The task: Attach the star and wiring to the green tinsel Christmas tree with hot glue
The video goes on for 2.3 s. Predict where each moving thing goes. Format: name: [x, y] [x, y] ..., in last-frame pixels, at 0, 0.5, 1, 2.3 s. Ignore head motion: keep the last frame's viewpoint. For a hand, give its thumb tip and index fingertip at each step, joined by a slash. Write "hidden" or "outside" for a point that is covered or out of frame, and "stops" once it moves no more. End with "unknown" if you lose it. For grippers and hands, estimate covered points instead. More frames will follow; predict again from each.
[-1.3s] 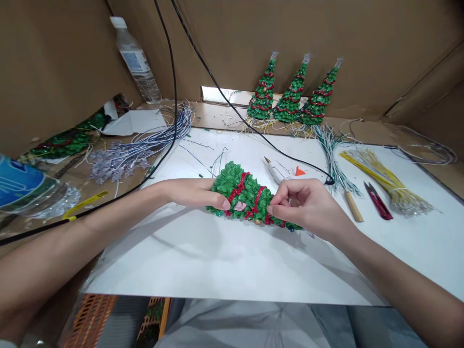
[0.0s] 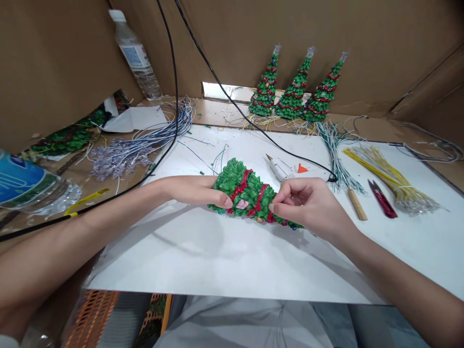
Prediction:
left hand: [239, 211]/[240, 210] [236, 211]/[237, 211] [230, 206]/[237, 206] [233, 204]/[237, 198]
right hand: [272, 209]/[279, 210] [272, 211]/[278, 211] [335, 183]/[336, 184] [355, 178]/[351, 181]

